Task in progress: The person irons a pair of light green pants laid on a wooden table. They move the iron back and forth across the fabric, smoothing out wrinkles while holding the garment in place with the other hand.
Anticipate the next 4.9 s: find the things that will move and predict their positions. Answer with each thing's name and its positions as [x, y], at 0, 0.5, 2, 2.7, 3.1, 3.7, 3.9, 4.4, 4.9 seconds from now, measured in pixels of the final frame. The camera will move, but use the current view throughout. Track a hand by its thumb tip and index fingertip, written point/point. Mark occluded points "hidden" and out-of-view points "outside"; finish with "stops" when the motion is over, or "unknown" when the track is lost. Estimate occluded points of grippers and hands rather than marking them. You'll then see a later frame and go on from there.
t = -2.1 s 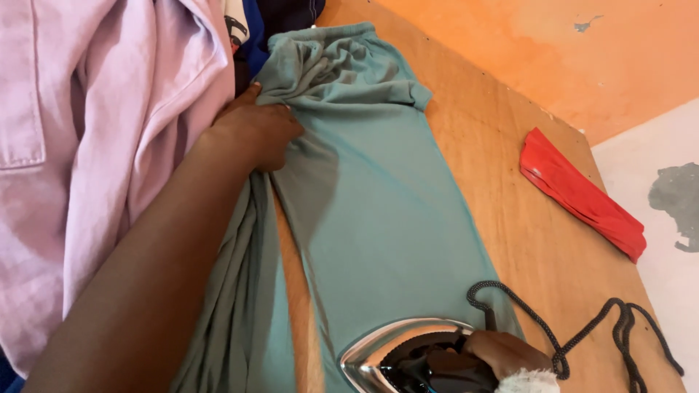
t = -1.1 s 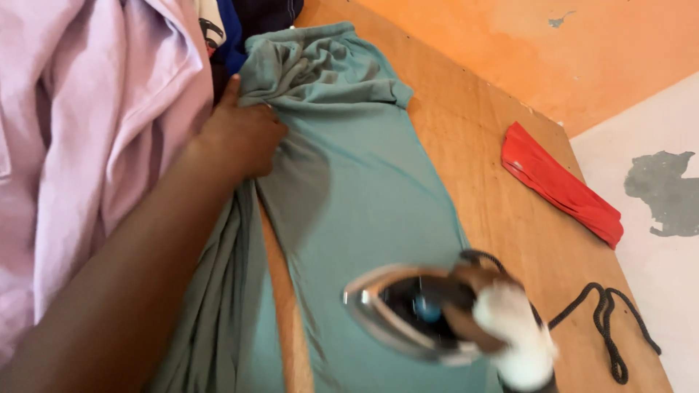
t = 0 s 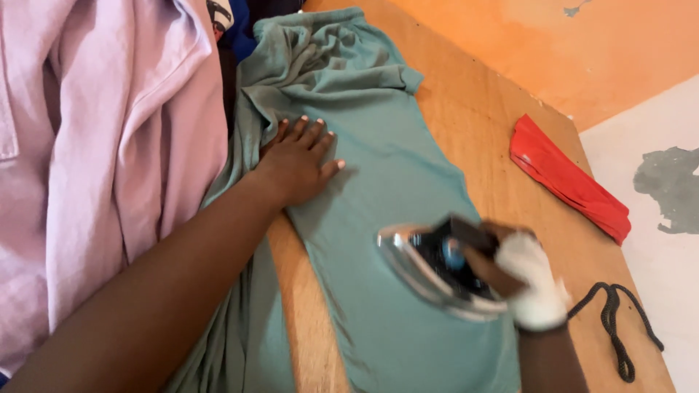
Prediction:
black and chrome iron: [446, 267] [428, 348] [358, 279] [426, 376] [393, 328] [364, 276] [386, 343] [454, 370] [457, 239]
left hand: [340, 165]/[332, 133] [331, 154]/[324, 125] [316, 137]/[305, 108] [319, 139]/[307, 111] stops
right hand: [465, 255]/[476, 247] [468, 338]/[486, 336] [391, 277]/[401, 257] [462, 383]/[485, 383] [429, 322]/[447, 315] [380, 288]/[399, 277] [424, 351]/[441, 341] [492, 362]/[504, 351] [474, 213]/[487, 218]

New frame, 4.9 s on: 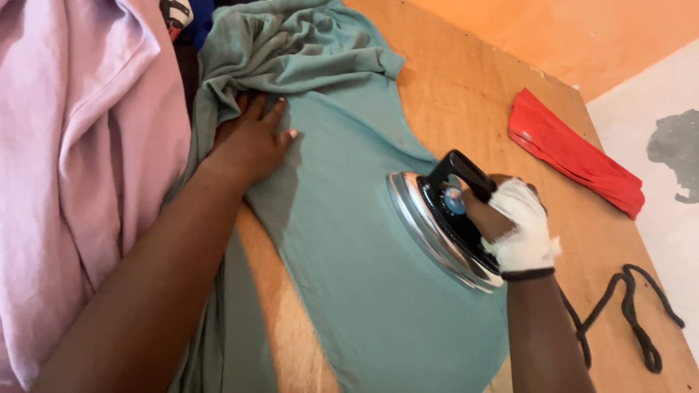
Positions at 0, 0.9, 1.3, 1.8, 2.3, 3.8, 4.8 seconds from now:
black and chrome iron: [448, 222] [403, 268] [376, 166] [425, 358] [422, 360] [474, 319] [419, 141]
light green pants: [344, 196] [344, 196] [344, 196] [344, 196] [363, 193] [342, 178] [364, 146]
left hand: [295, 132]/[281, 97] [333, 148]/[315, 119] [305, 130]/[289, 108] [303, 125]/[291, 96] [432, 221]/[431, 180] outside [412, 126]/[411, 103]
right hand: [464, 193]/[478, 197] [444, 272]/[455, 258] [385, 144]/[404, 143] [434, 324]/[457, 310] [459, 359]/[477, 347] [477, 299]/[483, 283] [427, 105]/[437, 69]

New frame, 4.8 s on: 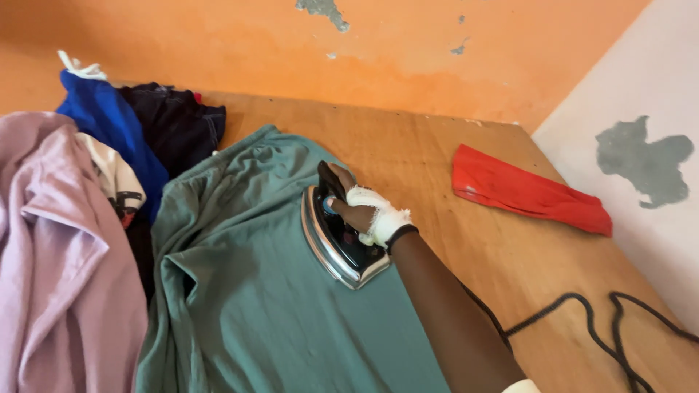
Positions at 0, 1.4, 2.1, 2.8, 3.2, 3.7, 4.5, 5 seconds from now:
black and chrome iron: [341, 231] [361, 249] [357, 299] [367, 317] [326, 243] [336, 294] [370, 313] [348, 220]
light green pants: [273, 267] [249, 270] stops
left hand: [327, 224]/[323, 204] [334, 232]/[324, 206] [317, 230]/[310, 213] [310, 231]/[303, 216] [289, 229]/[281, 213] [287, 230]/[278, 209] [335, 237]/[333, 223] [343, 240]/[318, 215]
right hand: [331, 204]/[337, 169] [357, 224]/[366, 184] [360, 290]/[352, 220] [380, 312]/[379, 257] [320, 222]/[327, 165] [343, 287]/[332, 218] [381, 306]/[377, 241] [343, 195]/[350, 155]

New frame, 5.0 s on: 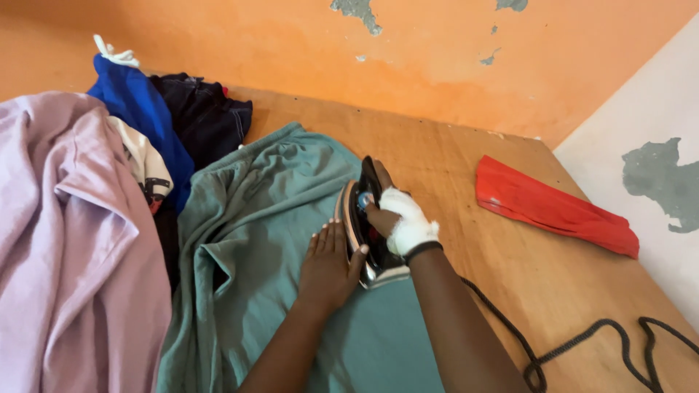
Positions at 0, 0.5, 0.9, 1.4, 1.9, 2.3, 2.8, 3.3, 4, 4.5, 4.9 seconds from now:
black and chrome iron: [369, 227] [389, 288] [424, 360] [404, 301] [361, 227] [367, 298] [342, 302] [306, 245] [354, 365] [351, 256] [351, 238]
left hand: [362, 247]/[336, 220] [356, 250]/[342, 230] [358, 258]/[345, 226] [311, 233]/[297, 208] [305, 232]/[288, 207] [305, 234]/[288, 208] [278, 210]/[280, 201] [262, 198]/[277, 212] [297, 228]/[285, 204] stops
right hand: [366, 202]/[375, 161] [394, 275]/[391, 206] [458, 366]/[452, 306] [410, 297]/[412, 272] [365, 218]/[363, 161] [378, 297]/[365, 225] [349, 289]/[335, 218] [309, 232]/[302, 172] [375, 359]/[351, 275] [356, 240]/[365, 186] [350, 221]/[360, 207]

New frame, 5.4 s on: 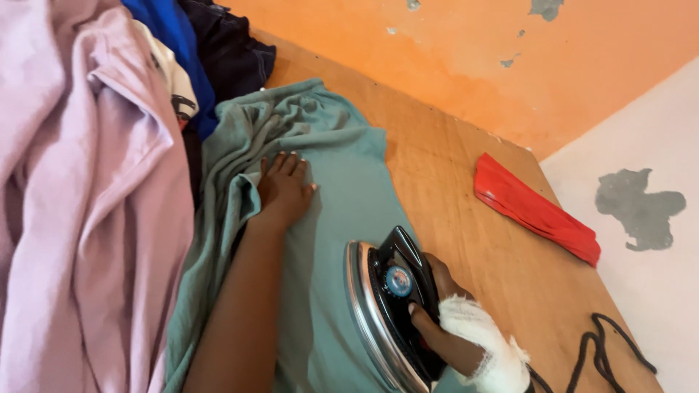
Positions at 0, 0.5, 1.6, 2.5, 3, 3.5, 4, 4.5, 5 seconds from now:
black and chrome iron: [395, 308] [353, 233] [349, 259] [350, 288] [353, 267] [346, 224] [344, 220] stops
light green pants: [311, 235] [298, 236] [291, 237] [304, 238] stops
left hand: [311, 184]/[301, 159] [294, 169]/[289, 172] [296, 179]/[291, 161] [291, 170]/[289, 154] [297, 172]/[291, 157] [296, 165]/[290, 155] [298, 168]/[287, 156] [300, 172]/[288, 159] [300, 174]/[290, 161]
right hand: [408, 302]/[409, 253] [361, 223]/[362, 188] [361, 284]/[375, 203] [373, 315]/[385, 237] [371, 293]/[378, 205] [342, 206]/[348, 165] [331, 201]/[351, 188] [325, 194]/[350, 155] [322, 188]/[357, 167]

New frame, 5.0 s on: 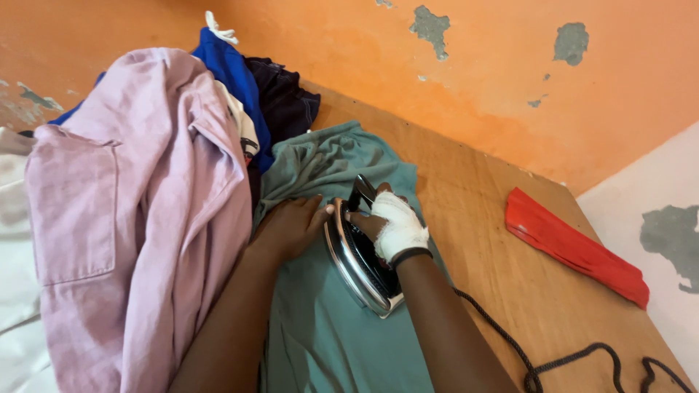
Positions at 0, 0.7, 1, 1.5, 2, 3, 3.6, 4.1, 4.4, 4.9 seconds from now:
black and chrome iron: [364, 251] [385, 290] [401, 331] [380, 240] [389, 293] [360, 239] [399, 366] [407, 326] [387, 237] [409, 301]
left hand: [328, 208]/[320, 196] [327, 217]/[324, 215] [336, 216]/[321, 213] [347, 232]/[335, 211] [321, 205]/[317, 198] [322, 200]/[324, 195] [319, 202]/[314, 194] [353, 238]/[351, 217] [348, 238]/[347, 221] [336, 227]/[337, 211]
right hand: [347, 220]/[379, 201] [383, 269]/[392, 240] [403, 313]/[408, 289] [385, 218]/[389, 196] [404, 277]/[408, 263] [365, 215]/[380, 202] [428, 363]/[433, 339] [434, 320]/[446, 313] [401, 218]/[408, 219] [417, 288]/[435, 287]

